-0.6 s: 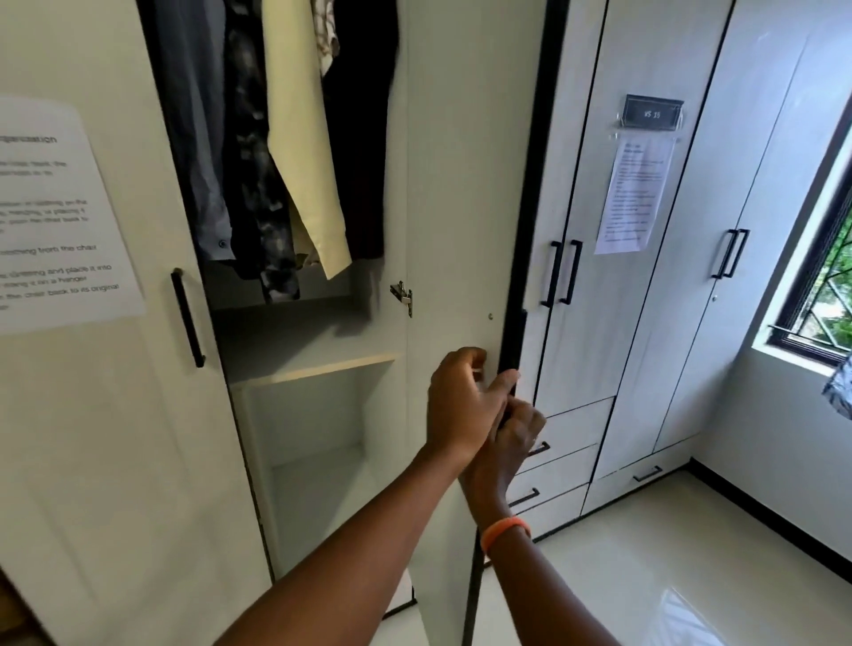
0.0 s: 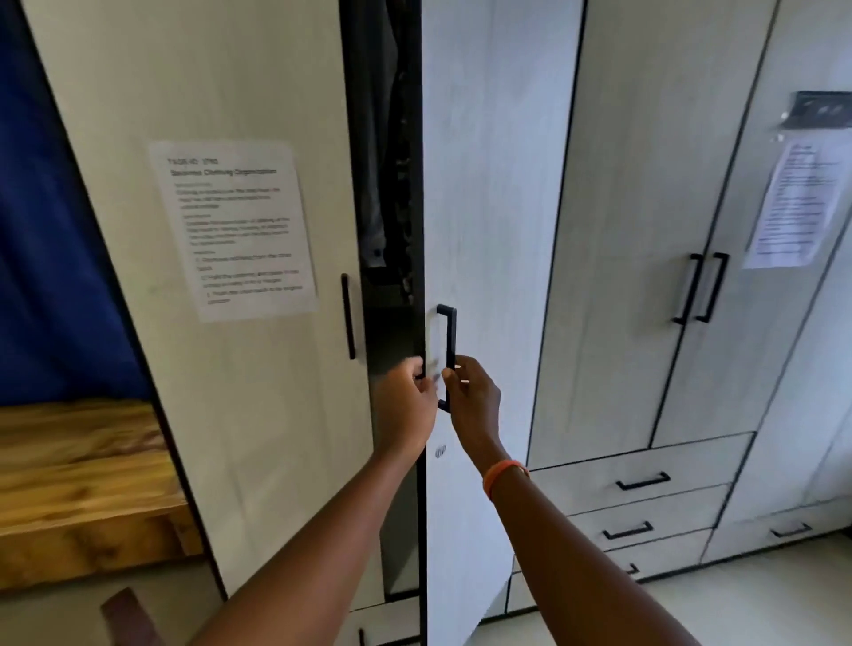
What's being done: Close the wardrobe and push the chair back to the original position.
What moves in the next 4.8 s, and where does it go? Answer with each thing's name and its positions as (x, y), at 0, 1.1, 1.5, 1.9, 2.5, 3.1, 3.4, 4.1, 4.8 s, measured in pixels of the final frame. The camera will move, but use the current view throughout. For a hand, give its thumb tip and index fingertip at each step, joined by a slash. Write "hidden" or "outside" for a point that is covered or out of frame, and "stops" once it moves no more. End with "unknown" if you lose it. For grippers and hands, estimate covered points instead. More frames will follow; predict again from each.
plain light wood wardrobe door: (486, 280) (466, 284) (474, 285) (472, 281) (468, 282) (427, 546) stops
wardrobe door with task sheet: (246, 306) (260, 309) (258, 314) (259, 309) (257, 318) (268, 402) stops
maroon plastic chair: (130, 623) (130, 623) (130, 623) (130, 623) (130, 623) (130, 623) outside outside outside
left hand: (438, 373)/(426, 359) (346, 327)/(348, 328) (342, 330)/(349, 329) (344, 328)/(347, 325) (347, 330)/(340, 327) outside outside outside outside
right hand: (454, 372)/(447, 366) (374, 324)/(376, 337) (377, 324)/(379, 339) (374, 320)/(378, 335) (371, 325)/(378, 341) outside outside outside outside

